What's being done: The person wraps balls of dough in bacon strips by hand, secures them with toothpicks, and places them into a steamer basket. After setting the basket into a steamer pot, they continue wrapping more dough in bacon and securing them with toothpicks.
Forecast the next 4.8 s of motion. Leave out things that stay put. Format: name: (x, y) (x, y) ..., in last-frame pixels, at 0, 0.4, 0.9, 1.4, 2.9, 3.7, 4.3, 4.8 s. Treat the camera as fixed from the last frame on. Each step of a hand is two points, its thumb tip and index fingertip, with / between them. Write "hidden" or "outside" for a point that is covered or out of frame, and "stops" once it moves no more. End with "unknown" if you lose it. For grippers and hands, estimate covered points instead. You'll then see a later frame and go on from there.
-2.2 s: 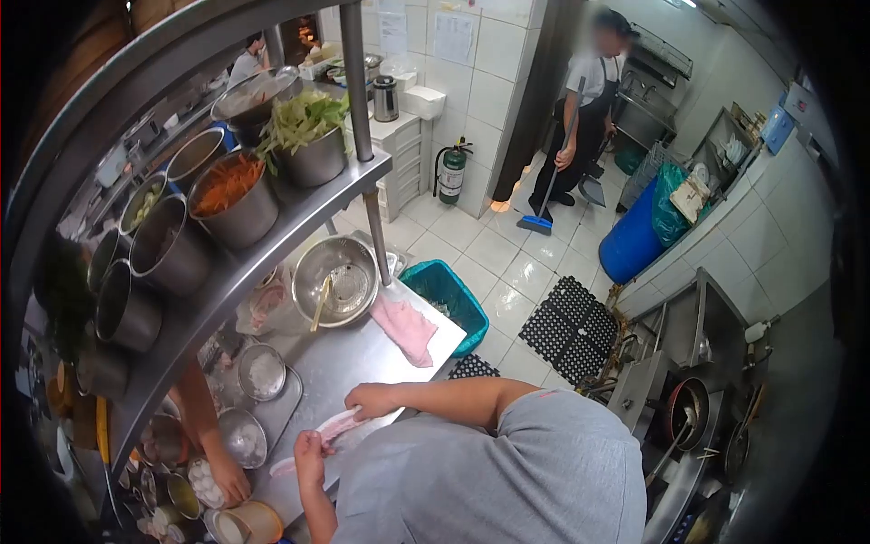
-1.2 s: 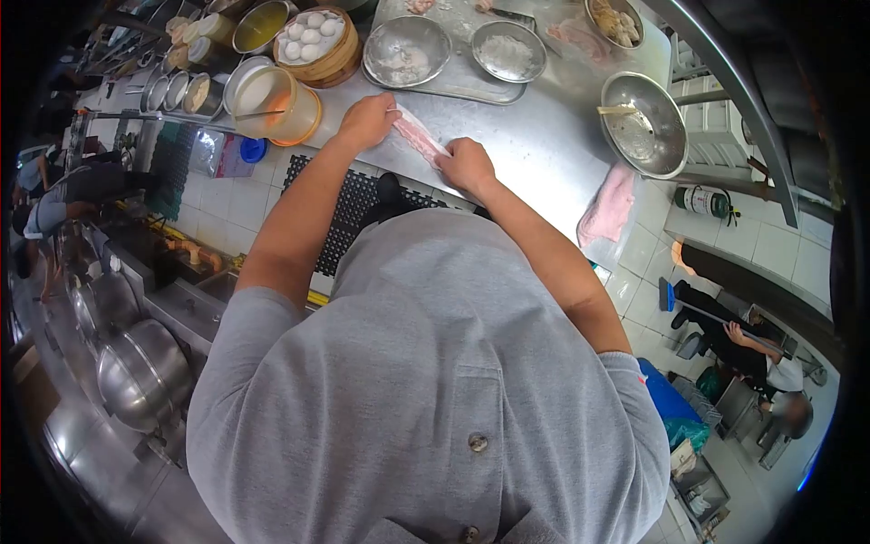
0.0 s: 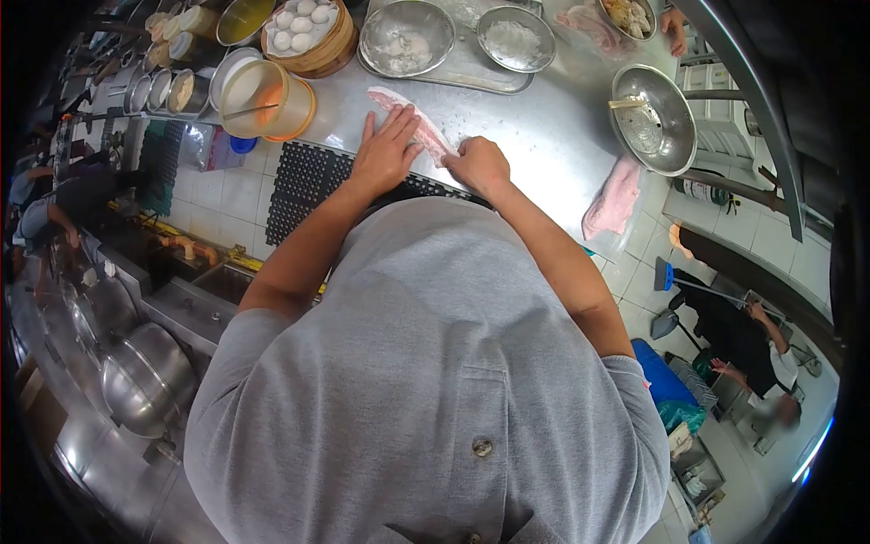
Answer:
raw bacon strip: (420, 126) (425, 130) (404, 113) stops
bamboo steamer basket of dough balls: (307, 29) (307, 29) (307, 29) (293, 28) (281, 17) (303, 28) outside (101, 165)
left hand: (421, 146)/(418, 119) (408, 143)/(408, 112) (365, 123)/(360, 105) (269, 144)/(268, 125) (271, 44)/(272, 34) (207, 74)/(205, 72) (114, 364)/(114, 366) (113, 418)/(113, 424)
right hand: (446, 161)/(462, 162) (465, 174)/(471, 169) (454, 132)/(458, 129) (316, 31)/(334, 40) (283, 35)/(296, 29) (328, 27)/(348, 32) outside (81, 161)/(91, 144)

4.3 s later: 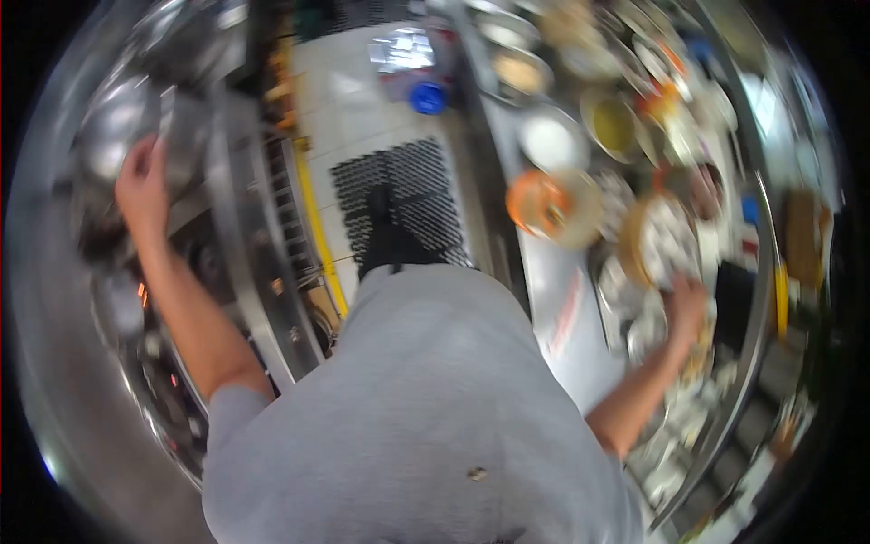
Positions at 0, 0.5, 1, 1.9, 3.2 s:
bamboo steamer basket of dough balls: (661, 242) (499, 47) (272, 86) (153, 155) hidden
left hand: (161, 141)/(154, 138) (75, 137)/(69, 140) unknown
right hand: (676, 273)/(676, 284) (541, 39)/(562, 58) unknown

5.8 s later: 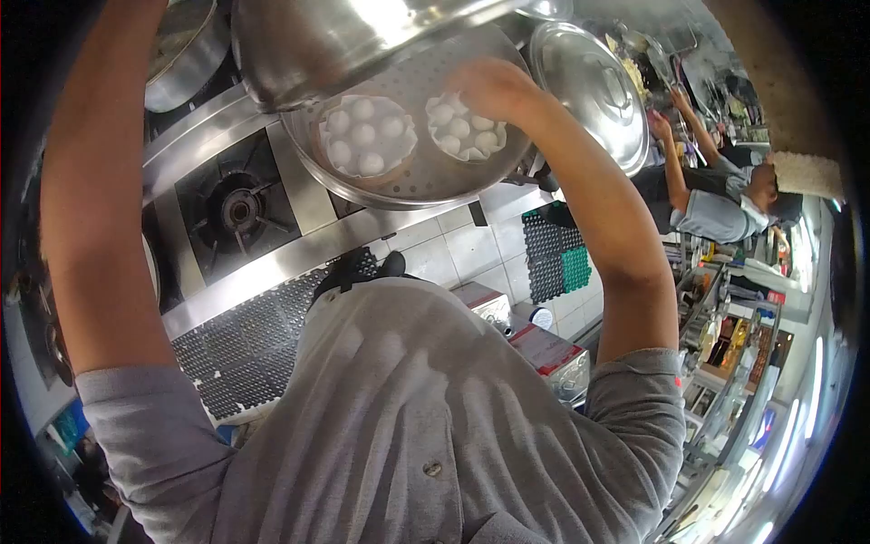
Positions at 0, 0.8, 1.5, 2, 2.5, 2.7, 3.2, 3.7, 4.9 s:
domed steel steamer lid: hidden hidden hidden (410, 107) (428, 146) (428, 146) (428, 146) (428, 146) hidden
small metal stove knob: hidden hidden hidden hidden (408, 297) (408, 297) (353, 301) (351, 291) hidden

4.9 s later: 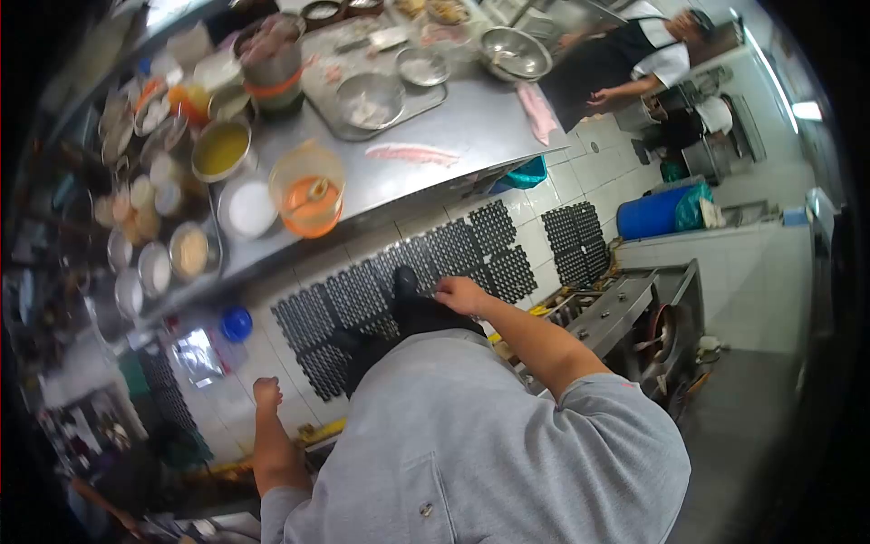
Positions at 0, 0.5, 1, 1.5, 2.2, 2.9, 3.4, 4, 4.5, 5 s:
pink cloth: (536, 112) (536, 112) (536, 112) (536, 112) (532, 105) (539, 107) (564, 84) (544, 100) (539, 90) (555, 94)
left hand: (278, 373)/(277, 378) (353, 272)/(355, 274) (485, 156)/(478, 155) (485, 121)/(480, 117) (519, 92)/(513, 88) (542, 69)/(536, 64) (548, 108)/(545, 102) (490, 103)/(479, 99) (436, 146)/(419, 142) (418, 144)/(396, 138)
right hand: (436, 298)/(439, 293) (513, 258)/(513, 257) (553, 131)/(550, 128) (529, 124)/(532, 123) (542, 114)/(537, 108) (536, 122)/(533, 116) (548, 79)/(533, 78) (530, 121)/(527, 98) (523, 114)/(519, 93) (466, 99)/(458, 96)

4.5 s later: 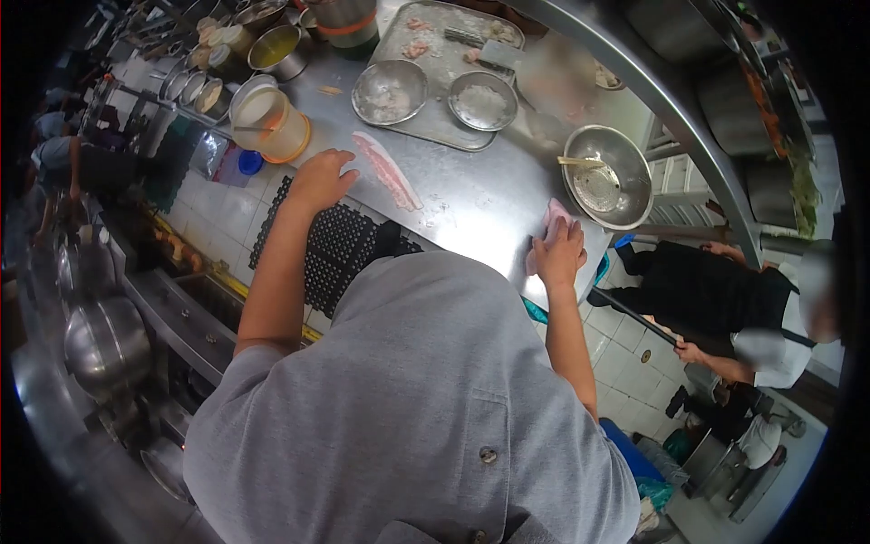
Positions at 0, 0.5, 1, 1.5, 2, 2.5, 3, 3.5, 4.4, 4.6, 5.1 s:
pink cloth: (555, 228) (506, 238) stops
flour-coated dough piece: hidden hidden hidden hidden hidden (403, 118) (391, 138) (402, 195) stops
left hand: (356, 173)/(354, 158) (358, 159)/(353, 139) (369, 112)/(366, 116) (368, 111)/(361, 115) (378, 111)/(372, 114) (374, 105)/(370, 108) (361, 150)/(361, 150) (389, 191)/(387, 185) (381, 204)/(378, 190) (350, 221)/(345, 212) (349, 210)/(345, 202)
right hand: (536, 241)/(560, 218) (445, 159)/(450, 151) (400, 114)/(402, 111) (404, 116)/(395, 115) (415, 120)/(405, 121) (405, 127)/(403, 123) (386, 136)/(387, 140) (408, 190)/(406, 187) (394, 114)/(391, 100) (391, 118)/(391, 101) (389, 119)/(398, 107)

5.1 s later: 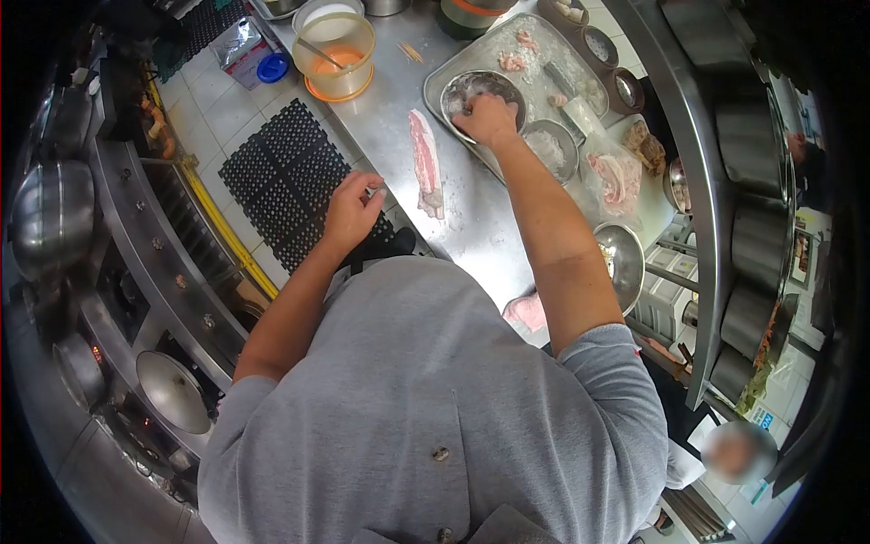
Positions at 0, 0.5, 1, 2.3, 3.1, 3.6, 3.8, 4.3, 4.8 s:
left hand: (380, 194)/(379, 184) (362, 204)/(361, 195) (386, 196)/(387, 185) (432, 207)/(435, 192) stops
right hand: (459, 119)/(471, 111) (480, 103)/(485, 96) (500, 103)/(499, 97) (545, 166)/(550, 162) (482, 188)/(482, 195) (439, 214)/(442, 213) (436, 214)/(438, 211) (436, 204)/(442, 202) (439, 211)/(442, 196)

